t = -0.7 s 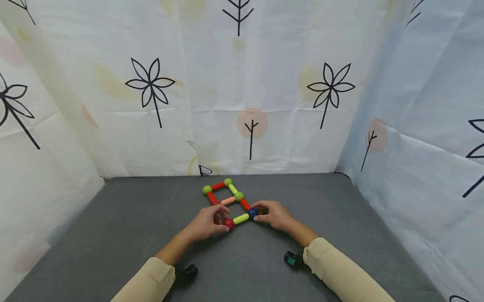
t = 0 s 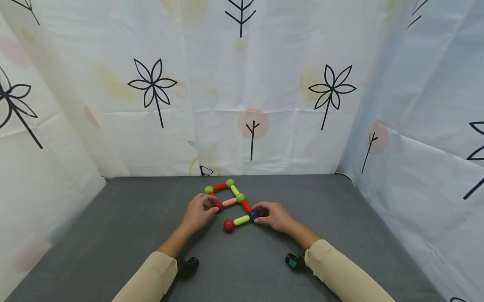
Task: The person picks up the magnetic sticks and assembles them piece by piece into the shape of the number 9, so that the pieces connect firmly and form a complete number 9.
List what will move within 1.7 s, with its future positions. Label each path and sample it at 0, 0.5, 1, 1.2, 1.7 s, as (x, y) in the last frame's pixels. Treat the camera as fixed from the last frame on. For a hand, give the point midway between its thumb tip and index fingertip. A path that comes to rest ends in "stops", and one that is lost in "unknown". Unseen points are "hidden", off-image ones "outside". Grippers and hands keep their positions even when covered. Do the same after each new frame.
colorful magnetic stick-and-ball number 9: (230, 201) (236, 202) (242, 202) stops
left hand: (216, 206) (222, 205) (228, 202) stops
right hand: (252, 217) (252, 223) stops

